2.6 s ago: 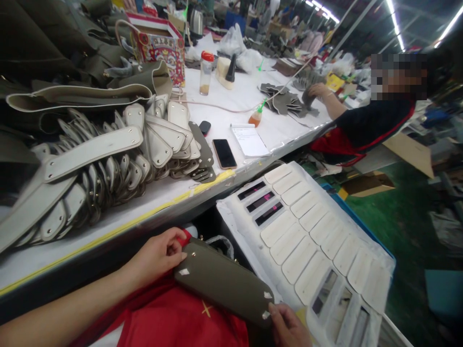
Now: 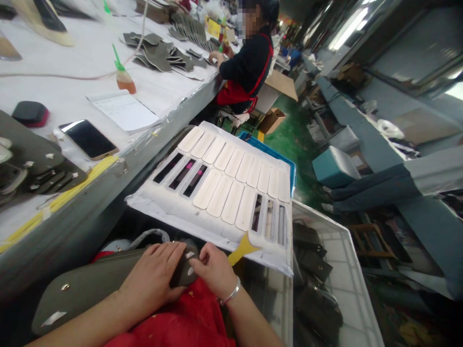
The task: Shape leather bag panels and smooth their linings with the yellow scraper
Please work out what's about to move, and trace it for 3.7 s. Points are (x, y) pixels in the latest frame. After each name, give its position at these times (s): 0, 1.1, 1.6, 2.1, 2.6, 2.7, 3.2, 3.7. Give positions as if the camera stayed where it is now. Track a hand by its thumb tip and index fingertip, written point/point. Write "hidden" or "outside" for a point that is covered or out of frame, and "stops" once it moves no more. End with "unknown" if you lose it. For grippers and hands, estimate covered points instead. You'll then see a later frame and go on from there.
olive-green leather bag panel: (116, 282) (94, 291) (91, 293) (98, 285) (99, 288) (102, 286) (118, 279) (116, 287)
left hand: (179, 278)/(185, 248) (16, 307)/(9, 324) (15, 307)/(30, 288) (22, 298)/(58, 269) (53, 303)/(71, 264) (89, 313)/(100, 258) (117, 302)/(122, 259) (116, 317)/(118, 264)
right hand: (192, 260)/(199, 261) (39, 346)/(64, 270) outside/(59, 273) (48, 332)/(36, 299) (92, 317)/(113, 256) (92, 317)/(112, 256) (150, 255)/(168, 251) (117, 274)/(136, 253)

